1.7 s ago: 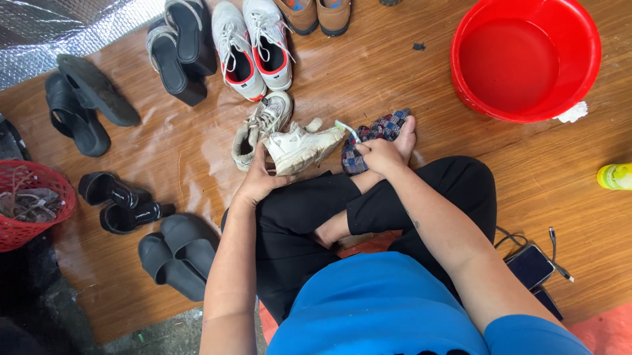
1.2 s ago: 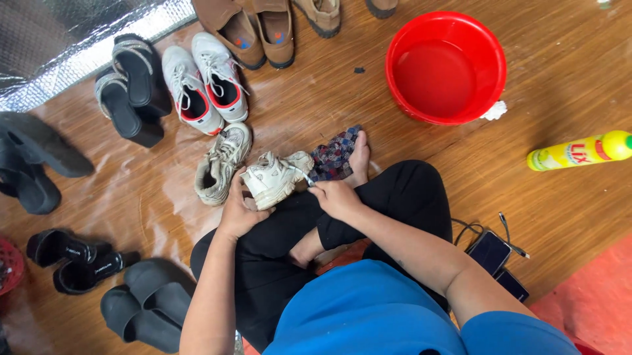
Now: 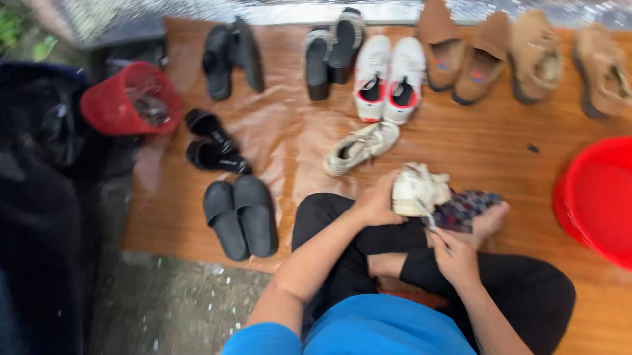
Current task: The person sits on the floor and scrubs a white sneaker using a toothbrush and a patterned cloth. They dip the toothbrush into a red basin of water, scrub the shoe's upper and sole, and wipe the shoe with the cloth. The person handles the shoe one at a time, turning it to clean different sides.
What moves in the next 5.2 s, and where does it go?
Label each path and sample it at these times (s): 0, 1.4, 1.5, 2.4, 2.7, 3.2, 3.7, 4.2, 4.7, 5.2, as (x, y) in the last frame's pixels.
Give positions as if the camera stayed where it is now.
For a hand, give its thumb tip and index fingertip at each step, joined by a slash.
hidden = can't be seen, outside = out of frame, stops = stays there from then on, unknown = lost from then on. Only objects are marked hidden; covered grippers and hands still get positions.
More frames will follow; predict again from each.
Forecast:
toothbrush: (431, 221) (440, 207) (439, 204) (521, 208) (526, 208) (542, 229) stops
patterned cloth: (464, 210) (464, 210) (464, 210) (464, 210) (464, 210) (464, 210) (464, 210) (464, 210) (457, 221) (456, 221)
left hand: (409, 224)/(404, 172) (413, 218)/(390, 170) (413, 216)/(389, 169) (413, 215)/(389, 168) (416, 218)/(393, 168) (416, 219)/(393, 171) (415, 217)/(391, 169) stops
right hand: (432, 237)/(434, 230) (433, 225)/(434, 217) (430, 223)/(431, 216) (503, 227)/(508, 225) (506, 227)/(512, 225) (526, 240)/(527, 233) (507, 228)/(510, 222) (478, 226)/(481, 219) (476, 224)/(482, 217) (454, 230)/(464, 213)

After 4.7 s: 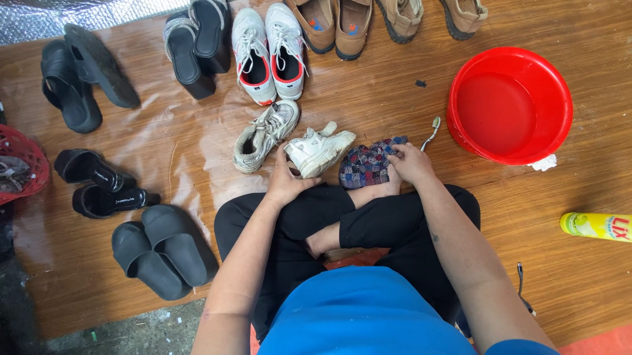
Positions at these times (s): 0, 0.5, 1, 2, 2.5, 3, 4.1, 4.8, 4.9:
patterned cloth: (369, 163) (370, 163) (367, 163) (394, 168) (397, 180) (365, 143) (365, 143) (370, 150) (384, 145)
right hand: (388, 157)/(391, 148) (372, 171)/(375, 152) (374, 170)/(375, 165) (417, 157)/(410, 150) (411, 171)/(402, 165) (393, 169)/(388, 164) (363, 164)/(372, 147) (405, 147)/(400, 150) (427, 137)/(422, 145)

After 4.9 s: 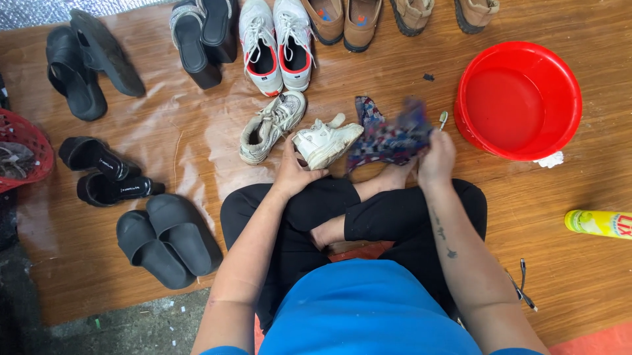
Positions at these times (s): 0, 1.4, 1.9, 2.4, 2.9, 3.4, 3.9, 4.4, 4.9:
patterned cloth: (390, 138) (353, 159) (356, 158) (356, 169) (356, 172) (360, 170) (359, 172) (354, 172) (359, 170)
left hand: (330, 173)/(294, 134) (331, 186)/(308, 138) (332, 185)/(308, 136) (331, 187)/(310, 137) (331, 186)/(309, 136) (333, 185)/(309, 135) (328, 188)/(312, 139) (331, 185)/(308, 138) (331, 184)/(307, 137)
right hand: (434, 131)/(429, 138) (341, 156)/(343, 156) (341, 159)/(343, 159) (358, 148)/(360, 148) (356, 160)/(360, 155) (358, 156)/(367, 141) (360, 151)/(364, 148) (356, 151)/(358, 147) (373, 144)/(374, 144)

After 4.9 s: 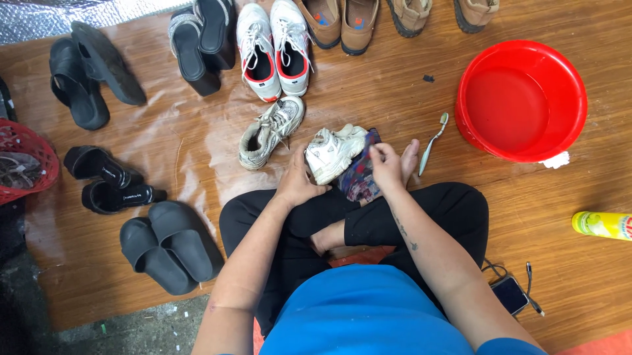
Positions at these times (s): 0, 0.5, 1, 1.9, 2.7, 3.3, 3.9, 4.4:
dirty white sneaker: (332, 153) (332, 151) (333, 151) (336, 164) stops

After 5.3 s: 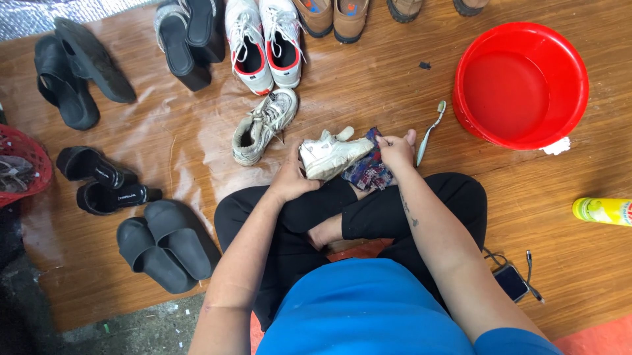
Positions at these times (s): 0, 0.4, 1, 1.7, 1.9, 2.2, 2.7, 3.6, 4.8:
dirty white sneaker: (333, 156) (331, 156) (336, 161) (336, 139) (340, 139) (335, 141) (337, 139) (326, 142) (324, 148)
patterned cloth: (369, 167) (366, 169) (369, 172) (393, 152) (422, 145) (413, 143) (411, 144) (362, 152) (356, 163)
left hand: (327, 184)/(305, 139) (325, 185)/(304, 139) (319, 194)/(312, 141) (317, 172)/(310, 140) (327, 169)/(324, 145) (355, 166)/(353, 135) (350, 152)/(352, 133) (341, 160)/(331, 142) (342, 165)/(337, 148)
right hand: (377, 138)/(378, 136) (371, 138)/(373, 137) (367, 140)/(374, 140) (424, 119)/(420, 118) (483, 108)/(476, 106) (469, 109)/(465, 108) (457, 108)/(450, 113) (353, 122)/(358, 114) (350, 139)/(350, 131)

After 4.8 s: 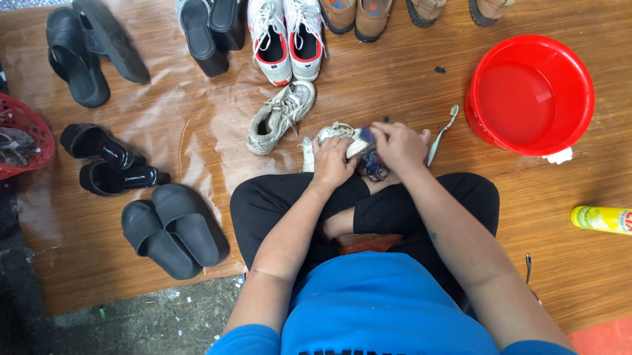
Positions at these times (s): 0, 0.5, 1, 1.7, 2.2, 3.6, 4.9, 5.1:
dirty white sneaker: (338, 141) (346, 135) (352, 138) (357, 134) (350, 140) (365, 134) (358, 140) (357, 139)
patterned cloth: (372, 157) (383, 148) (391, 156) (386, 147) (390, 151) (366, 151) (377, 157) (383, 141)
left hand: (355, 159)/(351, 142) (354, 158)/(350, 145) (359, 159)/(355, 147) (338, 161)/(340, 136) (346, 172)/(336, 156) (337, 171)/(337, 154) (345, 173)/(339, 160) (346, 174)/(341, 160)
right hand: (369, 132)/(368, 124) (356, 151)/(356, 139) (395, 123)/(392, 125) (358, 166)/(360, 152) (379, 146)/(383, 137) (327, 169)/(332, 145) (375, 143)/(369, 133) (388, 116)/(390, 108)

